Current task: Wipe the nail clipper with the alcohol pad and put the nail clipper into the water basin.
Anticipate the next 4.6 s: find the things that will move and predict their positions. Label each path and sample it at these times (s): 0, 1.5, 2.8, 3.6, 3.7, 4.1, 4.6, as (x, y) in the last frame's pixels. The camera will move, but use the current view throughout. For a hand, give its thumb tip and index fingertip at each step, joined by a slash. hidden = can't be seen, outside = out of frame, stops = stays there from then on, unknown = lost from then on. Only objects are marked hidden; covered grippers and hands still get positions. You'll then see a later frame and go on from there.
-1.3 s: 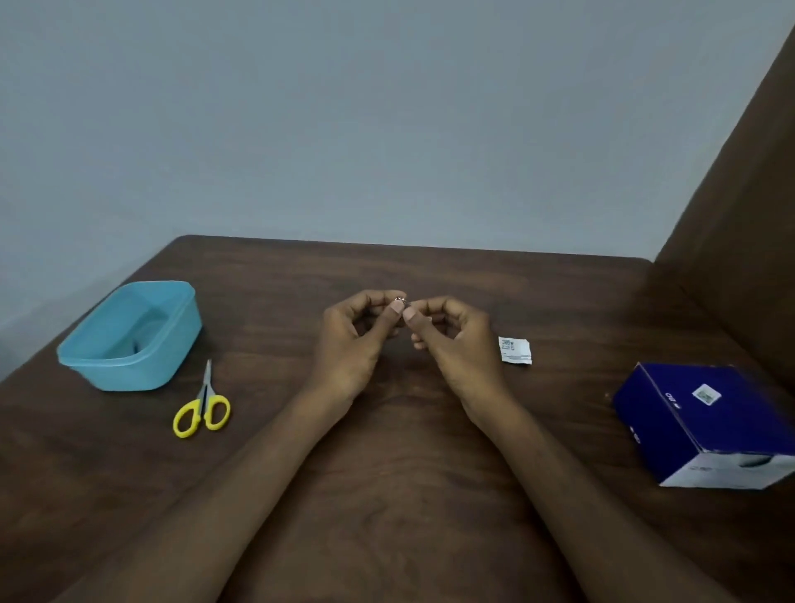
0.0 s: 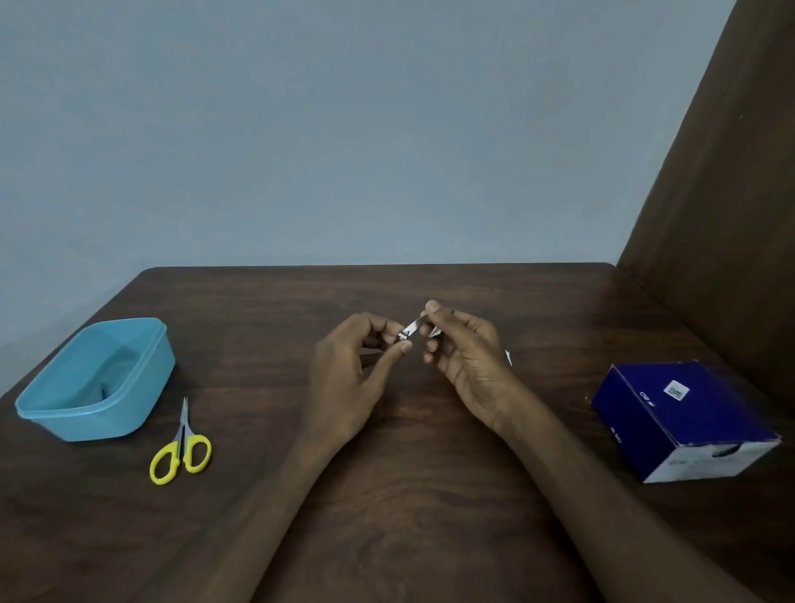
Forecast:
small white alcohol pad: (435, 331) (406, 325) (434, 303) (395, 335) (399, 336) (401, 351) (396, 345)
left hand: (401, 343)/(395, 337) (400, 344)/(400, 331) (395, 331)/(392, 316) (389, 334)/(398, 330) (390, 337)/(401, 331) (394, 344)/(399, 331) (393, 340)/(393, 329)
right hand: (425, 310)/(422, 321) (421, 325)/(415, 320) (437, 317)/(448, 296) (398, 335)/(400, 333) (402, 335)/(402, 333) (407, 348)/(403, 344) (403, 346)/(403, 346)

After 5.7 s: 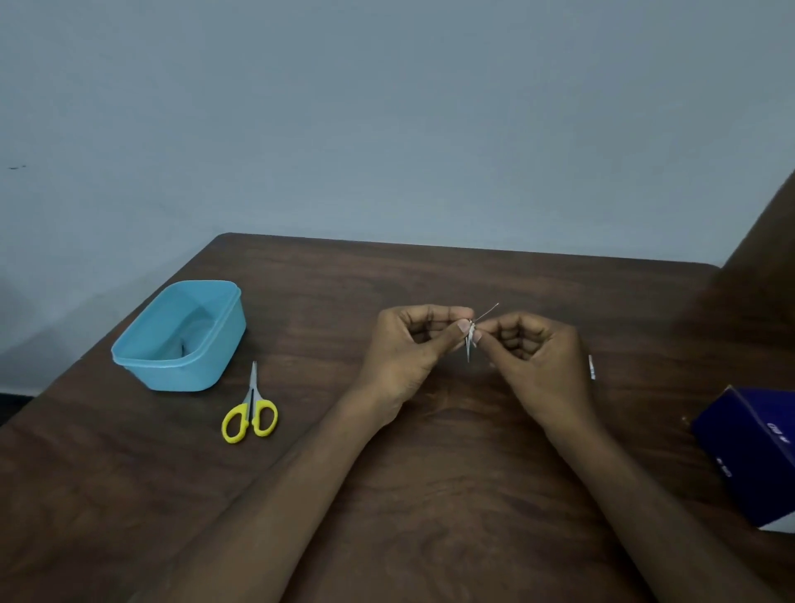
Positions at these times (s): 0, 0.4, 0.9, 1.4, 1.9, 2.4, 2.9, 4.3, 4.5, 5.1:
silver nail clipper: (472, 332) (457, 322) (471, 326) (477, 337) (473, 332) (476, 322) (483, 327) (483, 317) (483, 323) (476, 325)
small white alcohol pad: (473, 333) (461, 358) (472, 326) (480, 328) (488, 326) (480, 333) (502, 318) (490, 324) (509, 309) (488, 324)
left hand: (465, 327)/(465, 315) (451, 320)/(452, 306) (468, 325)/(470, 308) (471, 339)/(473, 321) (465, 336)/(466, 318) (455, 317)/(456, 305) (476, 332)/(484, 330) stops
right hand: (473, 334)/(478, 333) (464, 354)/(466, 354) (476, 324)/(478, 324) (484, 331)/(487, 334) (491, 328)/(494, 333) (482, 333)/(488, 339) (509, 322)/(511, 321) (486, 329)/(488, 325) (507, 317)/(511, 310) (493, 323)/(493, 324)

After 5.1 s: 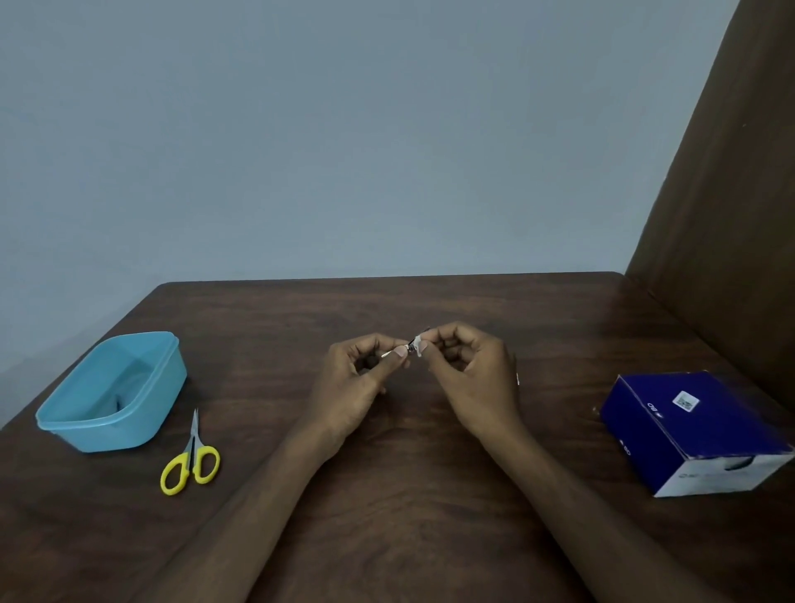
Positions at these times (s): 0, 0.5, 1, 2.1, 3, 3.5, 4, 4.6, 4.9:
silver nail clipper: (407, 347) (402, 356) (400, 347) (408, 367) (421, 354) (416, 351) (417, 344) stops
small white alcohol pad: (417, 344) (408, 351) (425, 327) (413, 366) (430, 337) (430, 340) (441, 328) (423, 335) (426, 328)
left hand: (402, 349)/(411, 354) (405, 354)/(412, 361) (394, 346)/(402, 351) (398, 349)/(407, 323) (416, 361)/(421, 346) (413, 362)/(414, 350) (413, 358)/(412, 343) stops
right hand: (423, 343)/(422, 344) (417, 352)/(420, 356) (432, 327)/(440, 307) (415, 364)/(418, 368) (433, 334)/(433, 339) (435, 336)/(439, 339) (446, 331)/(444, 328) (421, 341)/(419, 339) (433, 330)/(428, 330)

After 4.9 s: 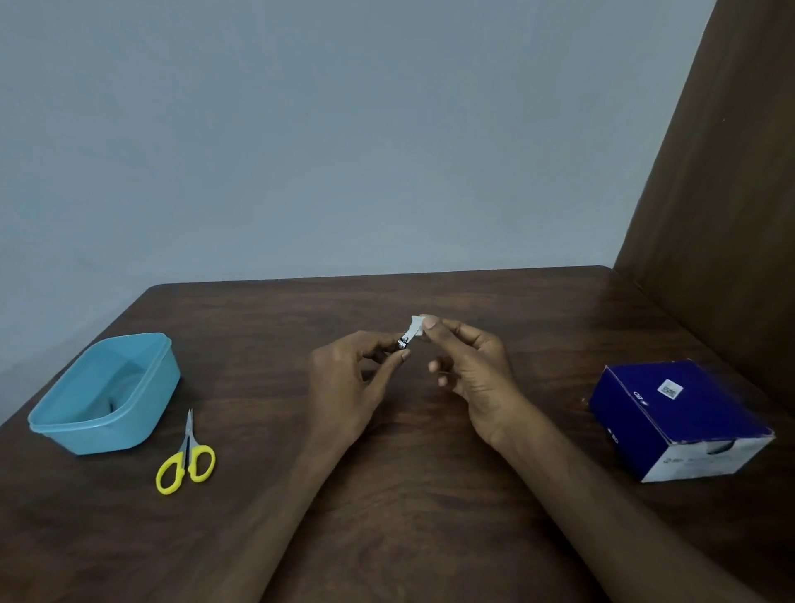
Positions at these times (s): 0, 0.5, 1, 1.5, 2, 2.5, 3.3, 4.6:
small white alcohol pad: (417, 324) (415, 330) (410, 329) (410, 329) (416, 334) (420, 331) (404, 343) (399, 347)
right hand: (424, 326)/(420, 327) (417, 331)/(419, 333) (410, 329)/(410, 351) (409, 329)/(412, 350) (410, 336)/(413, 346) (415, 333)/(418, 342) (406, 343)/(410, 341) (402, 354)/(406, 354)

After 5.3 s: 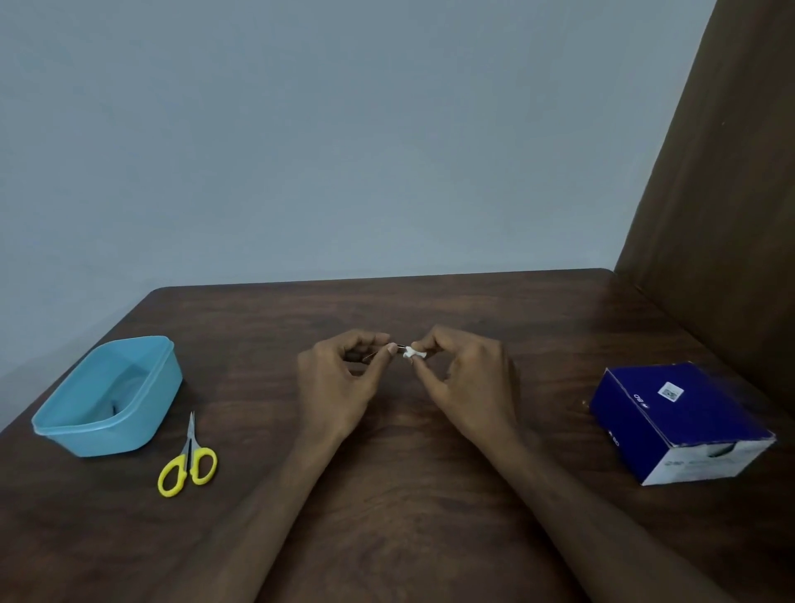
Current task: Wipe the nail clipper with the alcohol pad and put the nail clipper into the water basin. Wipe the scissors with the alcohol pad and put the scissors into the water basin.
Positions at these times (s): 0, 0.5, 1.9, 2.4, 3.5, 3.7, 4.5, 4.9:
silver nail clipper: (401, 349) (400, 344) (391, 345) (177, 374) (122, 398) hidden hidden hidden
small white alcohol pad: (414, 353) (408, 351) (416, 341) (326, 406) (302, 440) (307, 430) (373, 372) (416, 350)
yellow-handled scissors: (190, 456) (190, 456) (190, 456) (190, 456) (190, 456) (190, 456) (304, 409) (348, 381)
left hand: (393, 345)/(389, 339) (387, 343)/(383, 340) (379, 359)/(385, 330) (155, 386)/(171, 373) (134, 371)/(118, 367) (129, 353)/(122, 353) (323, 429)/(300, 418) (369, 410)/(350, 389)
right hand: (416, 358)/(425, 352) (412, 355)/(414, 348) (409, 350)/(418, 352) (327, 400)/(330, 413) (298, 438)/(309, 450) (304, 429)/(313, 442) (371, 369)/(372, 364) (416, 352)/(420, 350)

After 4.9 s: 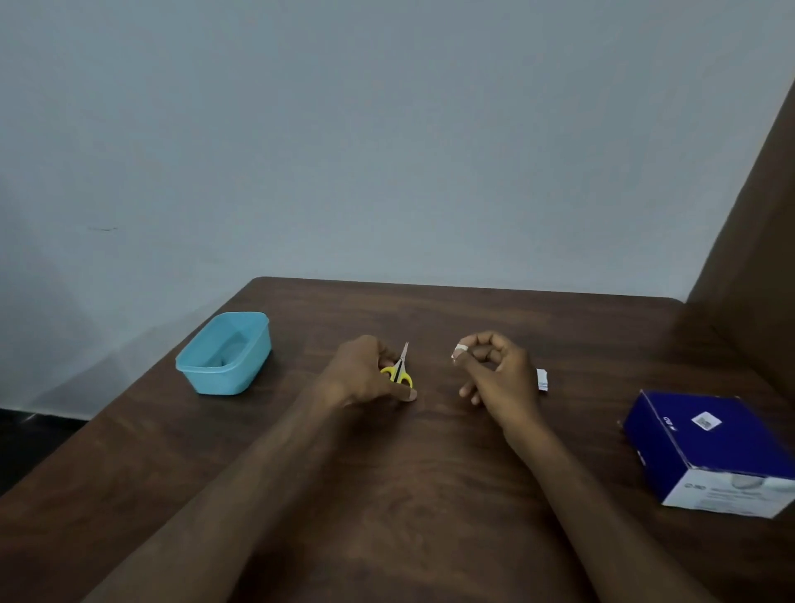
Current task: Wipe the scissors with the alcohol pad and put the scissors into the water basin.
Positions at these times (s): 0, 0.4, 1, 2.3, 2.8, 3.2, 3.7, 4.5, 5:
small white alcohol pad: (460, 351) (473, 342) (476, 346) (478, 337) (470, 329) (457, 343) (459, 342) (475, 332) (508, 319)
yellow-handled scissors: (399, 369) (450, 358) (440, 350) (445, 327) (453, 334) (456, 341) (459, 351) stops
left hand: (413, 396)/(400, 376) (447, 359)/(441, 361) (416, 334)/(427, 341) (431, 331)/(435, 348) (439, 336)/(442, 353) (444, 341)/(441, 358) (447, 343)/(443, 363) (434, 334)/(433, 356) (431, 332)/(431, 351)
right hand: (460, 352)/(463, 350) (472, 336)/(481, 344) (479, 338)/(486, 345) (481, 334)/(485, 337) (475, 332)/(477, 327) (463, 348)/(459, 339) (466, 347)/(463, 340) (483, 335)/(483, 336) (516, 324)/(514, 316)

